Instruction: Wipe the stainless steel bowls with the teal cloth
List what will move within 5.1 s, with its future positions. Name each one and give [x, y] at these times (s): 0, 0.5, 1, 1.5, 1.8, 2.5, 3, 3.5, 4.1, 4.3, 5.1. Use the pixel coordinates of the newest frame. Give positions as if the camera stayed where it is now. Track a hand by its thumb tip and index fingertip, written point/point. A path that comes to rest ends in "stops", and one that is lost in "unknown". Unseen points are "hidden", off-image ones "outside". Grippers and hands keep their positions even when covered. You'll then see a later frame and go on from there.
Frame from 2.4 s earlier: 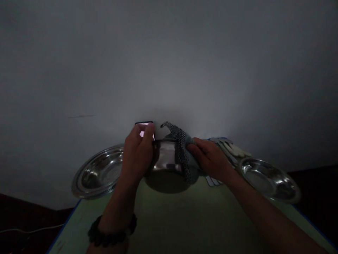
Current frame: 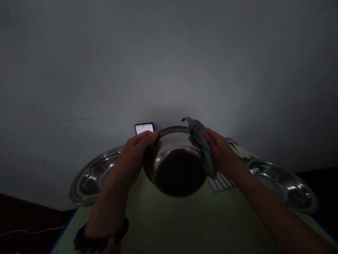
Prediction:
small stainless steel bowl: [176, 161] [177, 183] [166, 178] [170, 181] [171, 181] [179, 179] [180, 143] [179, 177] [186, 145] [187, 143] [179, 168]
teal cloth: [202, 145] [192, 164] [191, 163] [191, 166] [194, 172] [196, 175] [210, 153] [197, 168] [213, 151] [213, 150] [208, 155]
left hand: [160, 134]/[161, 144] [174, 150]/[169, 164] [164, 145]/[162, 157] [172, 148]/[170, 161] [174, 150]/[169, 163] [179, 159]/[177, 174] [144, 127]/[151, 138] [184, 150]/[175, 169] [153, 140]/[162, 138] [158, 142]/[166, 139] [164, 136]/[166, 150]
right hand: [198, 132]/[198, 144] [184, 155]/[180, 148] [184, 153]/[185, 162] [183, 154]/[183, 160] [183, 155]/[184, 161] [182, 159]/[190, 169] [213, 133]/[198, 132] [184, 151]/[194, 164] [217, 128]/[202, 128] [213, 127]/[201, 129] [197, 143]/[200, 150]

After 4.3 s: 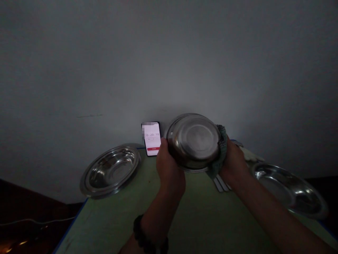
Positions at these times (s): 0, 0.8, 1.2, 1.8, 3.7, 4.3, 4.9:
small stainless steel bowl: [194, 143] [186, 166] [213, 182] [202, 198] [177, 187] [176, 185] [174, 175]
teal cloth: [220, 150] [215, 155] [219, 168] [213, 186] [176, 179] [189, 176] [180, 177]
left hand: [166, 140]/[173, 138] [172, 134]/[174, 148] [181, 162]/[183, 158] unknown
right hand: [221, 127]/[207, 129] [205, 142]/[207, 149] [204, 153]/[207, 161] [193, 164]/[198, 175] [168, 188]/[168, 169] [190, 174]/[188, 161] [173, 191]/[173, 168]

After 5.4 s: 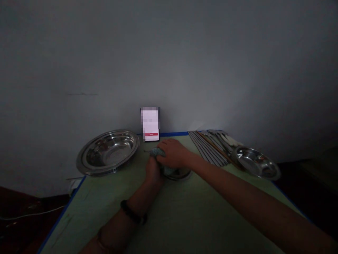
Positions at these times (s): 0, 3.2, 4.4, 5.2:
small stainless steel bowl: [176, 168] [177, 169] [182, 149] [179, 165]
teal cloth: [166, 161] [168, 160] [203, 150] [196, 160]
left hand: [157, 153]/[161, 151] [160, 151]/[165, 150] [176, 153]/[169, 168] [164, 162]/[164, 152]
right hand: [157, 157]/[157, 151] [160, 153]/[159, 150] [208, 143]/[200, 142] [201, 157]/[191, 154]

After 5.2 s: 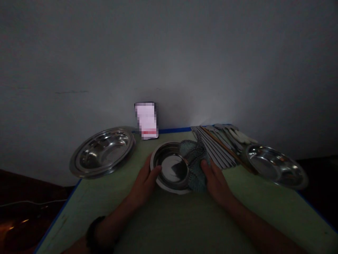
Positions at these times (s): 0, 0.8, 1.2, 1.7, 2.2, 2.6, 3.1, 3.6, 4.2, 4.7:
small stainless steel bowl: [176, 168] [182, 191] [180, 182] [176, 176] [170, 154] [166, 156] [169, 148] [168, 148] [166, 151] [169, 156]
teal cloth: [195, 162] [195, 170] [184, 159] [181, 153] [190, 140] [188, 147] [188, 141] [187, 144] stops
left hand: [160, 164]/[161, 152] [166, 173]/[172, 161] [163, 173]/[170, 170] [158, 166]/[163, 162] [162, 155]/[162, 149] [159, 159]/[156, 142] [161, 154]/[160, 146] [162, 156]/[162, 146] [157, 156]/[142, 137] [152, 149]/[154, 142]
right hand: [201, 159]/[191, 155] [196, 165]/[193, 152] [186, 161]/[186, 156] [176, 150]/[182, 151] [188, 147]/[187, 142] [186, 152]/[181, 138] [185, 145]/[181, 140] [183, 145]/[180, 139] [186, 142]/[186, 141] [186, 143]/[186, 143]

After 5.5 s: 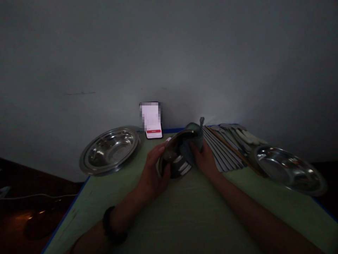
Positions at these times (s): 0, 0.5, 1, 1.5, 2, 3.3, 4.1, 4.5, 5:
small stainless steel bowl: [178, 153] [174, 156] [176, 156] [175, 158] [176, 157] [175, 149] [174, 146] [174, 147] [175, 151]
left hand: [167, 166]/[165, 150] [162, 157]/[159, 140] [163, 159]/[159, 143] [166, 161]/[161, 144] [162, 160]/[157, 141] [170, 163]/[169, 145] [172, 168]/[174, 155] [172, 168]/[173, 153] [163, 159]/[158, 141]
right hand: [190, 143]/[190, 143] [188, 145]/[188, 144] [191, 143]/[189, 141] [190, 144]/[188, 140] [190, 143]/[190, 144] [191, 144]/[192, 141] [190, 145]/[190, 139] [190, 146]/[190, 141] [191, 145]/[194, 137]

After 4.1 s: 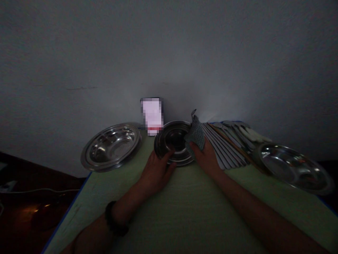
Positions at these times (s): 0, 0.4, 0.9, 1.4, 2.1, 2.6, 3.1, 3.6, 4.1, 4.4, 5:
small stainless steel bowl: [176, 143] [176, 144] [177, 148] [190, 136] [181, 115] [181, 121] [180, 126] [183, 129] [172, 111] [184, 115] [188, 115]
teal cloth: [195, 135] [195, 135] [196, 134] [196, 111] [199, 103] [181, 105] [193, 116] [195, 115] [189, 125] [206, 119] [211, 107]
left hand: [174, 165]/[175, 152] [174, 165]/[175, 150] [164, 156]/[159, 137] [175, 117]/[180, 122] [170, 107]/[173, 104] [171, 116]/[181, 109] [176, 111]/[178, 112] [179, 117]/[185, 115] [155, 101]/[151, 101] [172, 110]/[170, 111] [176, 103]/[167, 116]
right hand: [192, 142]/[192, 136] [191, 143]/[192, 138] [193, 142]/[196, 134] [208, 117]/[196, 113] [202, 106]/[197, 99] [193, 114]/[189, 102] [196, 110]/[202, 105] [189, 118]/[194, 120] [198, 108]/[197, 113] [201, 109]/[205, 111] [206, 104]/[216, 101]

